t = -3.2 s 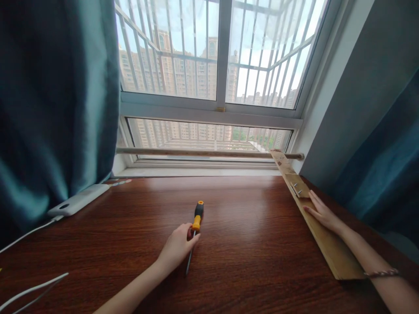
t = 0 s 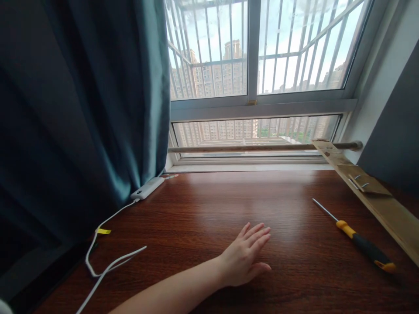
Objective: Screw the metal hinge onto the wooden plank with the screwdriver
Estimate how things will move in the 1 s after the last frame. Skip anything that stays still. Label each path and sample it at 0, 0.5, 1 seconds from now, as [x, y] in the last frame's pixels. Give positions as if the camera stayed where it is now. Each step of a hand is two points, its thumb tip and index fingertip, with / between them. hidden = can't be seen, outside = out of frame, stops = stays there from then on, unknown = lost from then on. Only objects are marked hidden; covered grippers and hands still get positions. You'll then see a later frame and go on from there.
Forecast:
left hand: [270, 275]/[272, 238] [270, 272]/[271, 236] [259, 262]/[252, 219]

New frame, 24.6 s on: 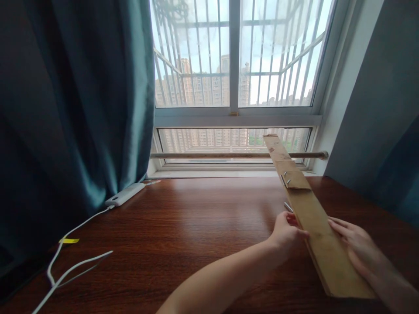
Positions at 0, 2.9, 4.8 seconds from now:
yellow and black screwdriver: hidden [306, 231] [236, 209]
long wooden plank: [306, 208] [238, 223] [238, 224]
small wood piece with metal hinge: [292, 176] [233, 189] hidden
left hand: [314, 238]/[300, 219] [231, 208]/[226, 179] unknown

